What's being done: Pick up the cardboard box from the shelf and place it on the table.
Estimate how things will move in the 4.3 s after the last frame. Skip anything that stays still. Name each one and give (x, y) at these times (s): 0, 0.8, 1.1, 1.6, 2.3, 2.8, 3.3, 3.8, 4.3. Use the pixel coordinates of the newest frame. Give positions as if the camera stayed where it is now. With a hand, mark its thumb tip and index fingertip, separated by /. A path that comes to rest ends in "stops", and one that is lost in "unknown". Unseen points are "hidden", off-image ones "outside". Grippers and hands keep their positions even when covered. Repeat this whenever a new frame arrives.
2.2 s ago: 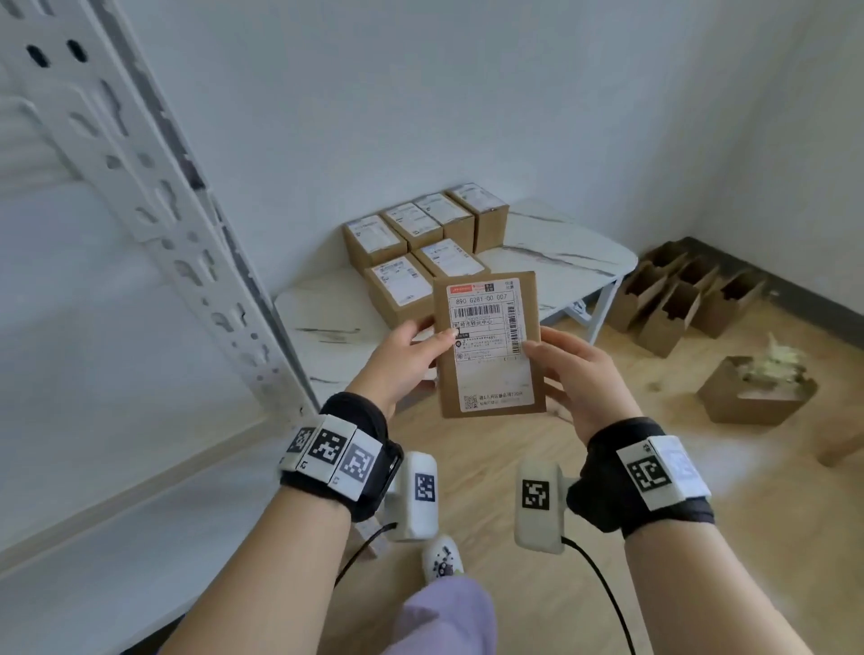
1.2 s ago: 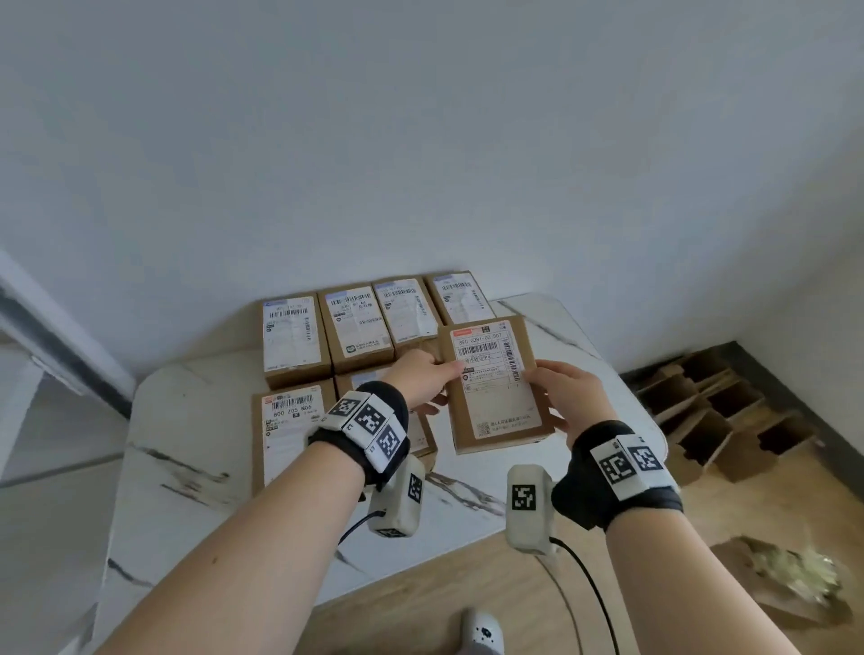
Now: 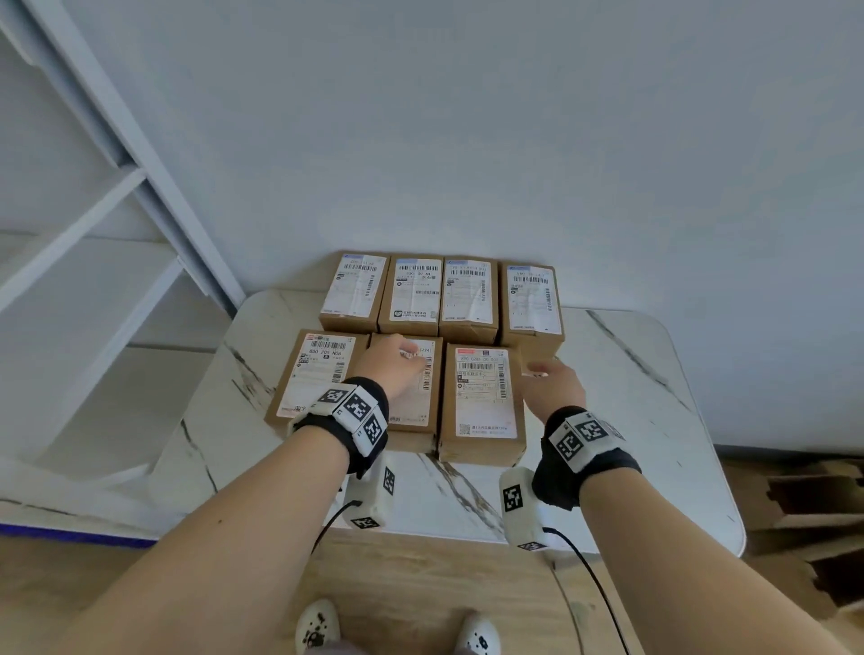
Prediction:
left hand: (425, 356)/(418, 347) (280, 345)/(257, 301) (114, 439)/(111, 393) outside outside outside outside outside outside
right hand: (520, 374)/(523, 365) (338, 313)/(325, 296) (157, 395)/(152, 383) outside outside outside outside outside outside

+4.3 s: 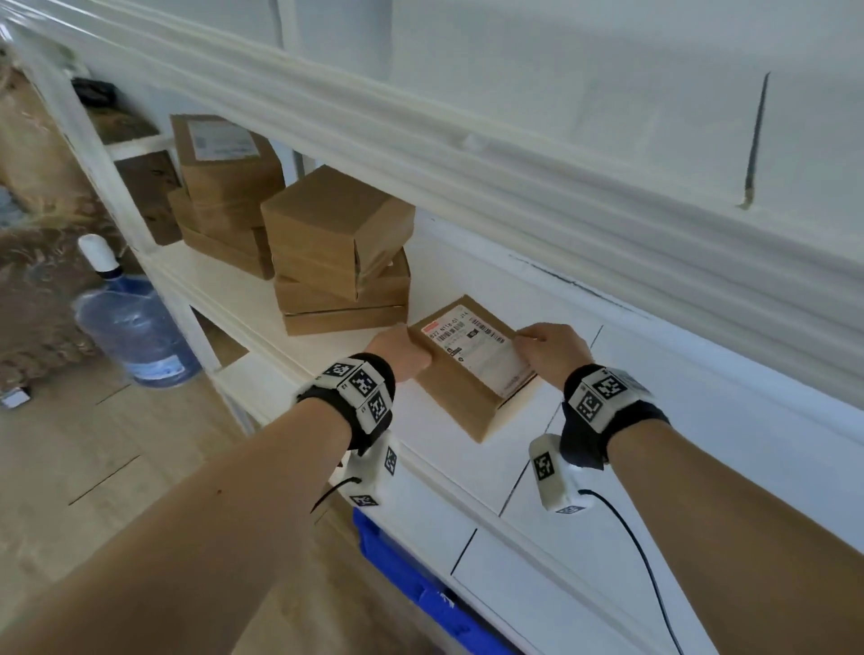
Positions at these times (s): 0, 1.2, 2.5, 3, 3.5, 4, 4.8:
cardboard box with red-marked label: (473, 365) (487, 407) outside hidden hidden hidden hidden
left hand: (423, 364)/(424, 355) (445, 371)/(465, 347) outside unknown
right hand: (518, 337)/(507, 338) (534, 423)/(533, 416) outside unknown

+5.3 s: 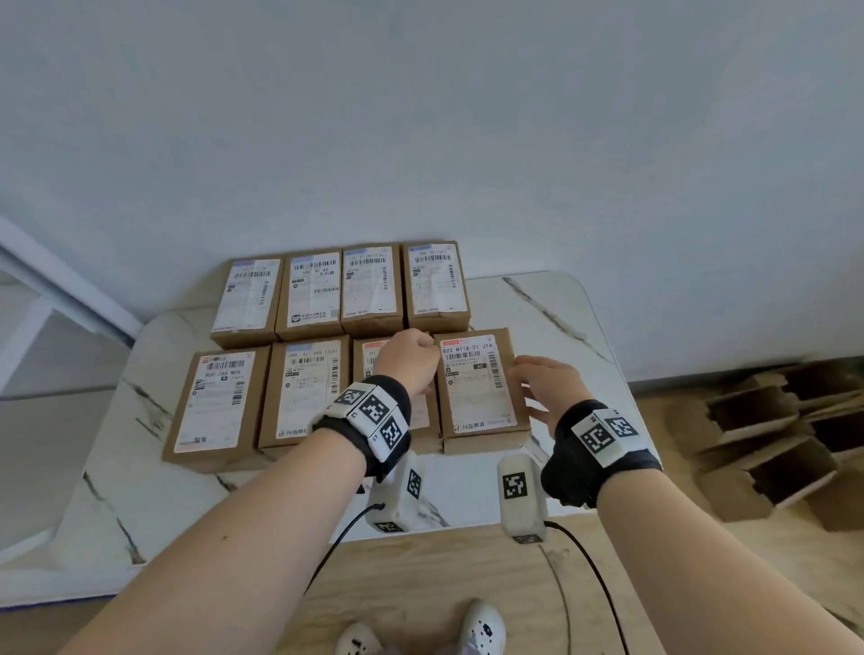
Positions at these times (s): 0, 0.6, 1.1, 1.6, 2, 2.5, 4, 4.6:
left hand: (433, 346)/(441, 341) (374, 339)/(372, 322) (81, 500)/(60, 429) outside outside outside outside outside
right hand: (510, 381)/(506, 363) (484, 328)/(490, 303) (192, 465)/(174, 391) outside outside outside outside outside

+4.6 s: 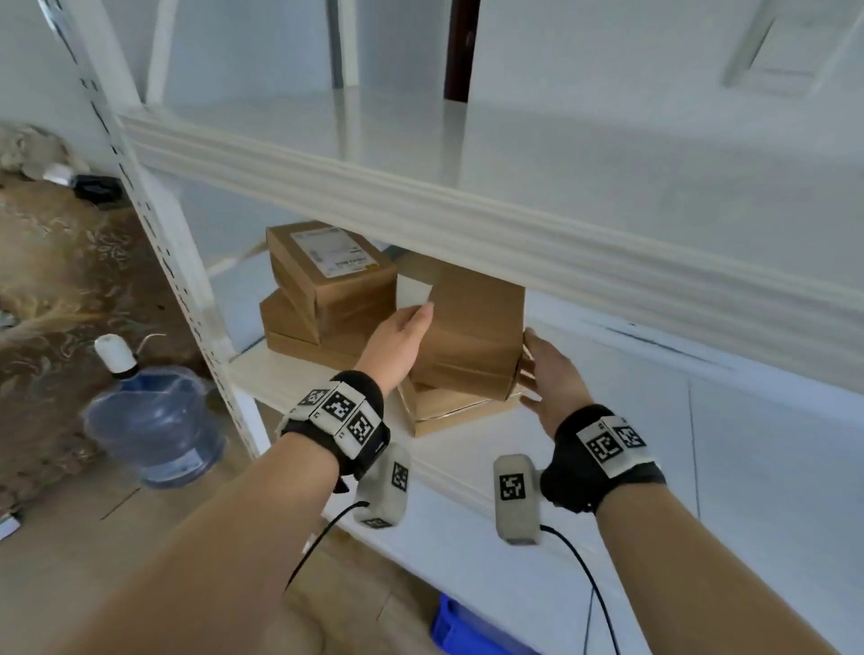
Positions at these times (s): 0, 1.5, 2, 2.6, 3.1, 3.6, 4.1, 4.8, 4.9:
thick cardboard box with blue-marked label: (470, 331) (642, 436) (677, 468) outside hidden hidden hidden outside outside
left hand: (432, 301)/(430, 304) (589, 393)/(599, 395) (621, 416)/(624, 410) outside unknown
right hand: (524, 330)/(510, 340) (677, 517)/(661, 461) (712, 524)/(714, 476) outside unknown

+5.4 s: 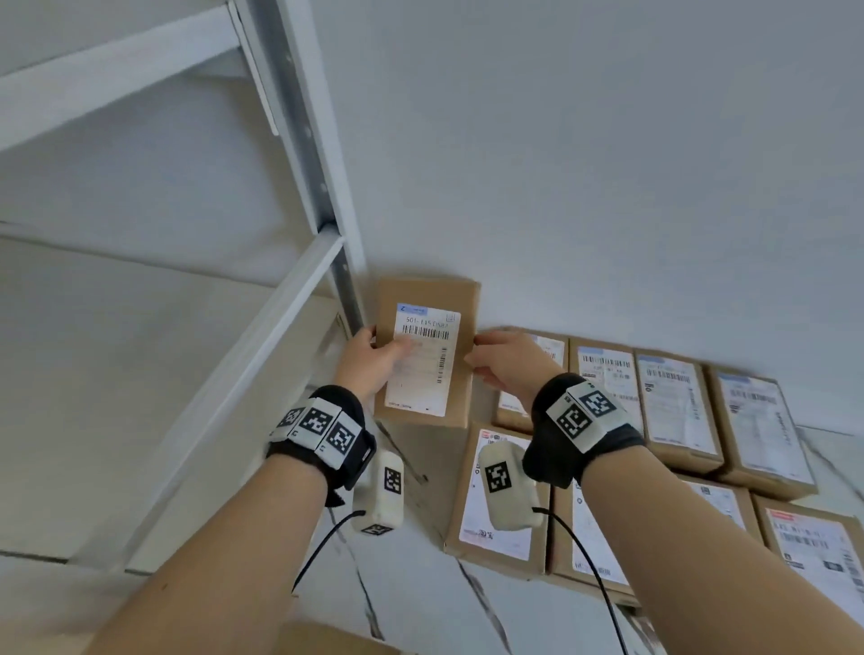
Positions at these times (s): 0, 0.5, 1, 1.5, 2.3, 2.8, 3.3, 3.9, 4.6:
thick cardboard box with blue-marked label: (427, 351) (435, 353) (438, 363) (445, 381) (443, 378) (447, 386) (447, 386) (447, 386) hidden
left hand: (409, 335)/(398, 330) (419, 350)/(390, 344) (432, 346)/(391, 352) (434, 372)/(425, 357) (419, 368)/(413, 388) (432, 364)/(403, 340) (380, 649)/(345, 537) outside outside
right hand: (467, 362)/(457, 354) (466, 365)/(475, 372) (471, 356)/(479, 377) (480, 360)/(481, 369) (457, 355)/(452, 348) (485, 380)/(468, 358) outside/(419, 598) outside outside

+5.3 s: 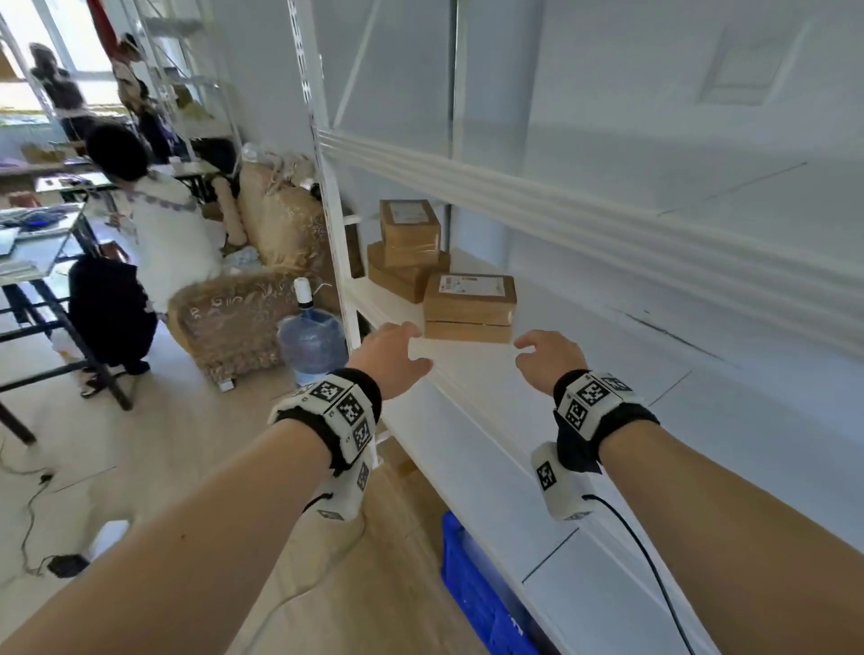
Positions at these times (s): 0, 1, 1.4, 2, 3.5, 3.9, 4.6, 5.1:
flat taped cardboard box with white label: (470, 307) (473, 307) (490, 319) (510, 347) outside hidden hidden hidden
left hand: (432, 361)/(419, 333) (440, 318)/(438, 307) (446, 315)/(443, 313) (485, 302)/(489, 323) outside unknown
right hand: (523, 355)/(513, 341) (478, 285)/(486, 266) (486, 297)/(500, 284) (519, 344)/(518, 337) outside unknown

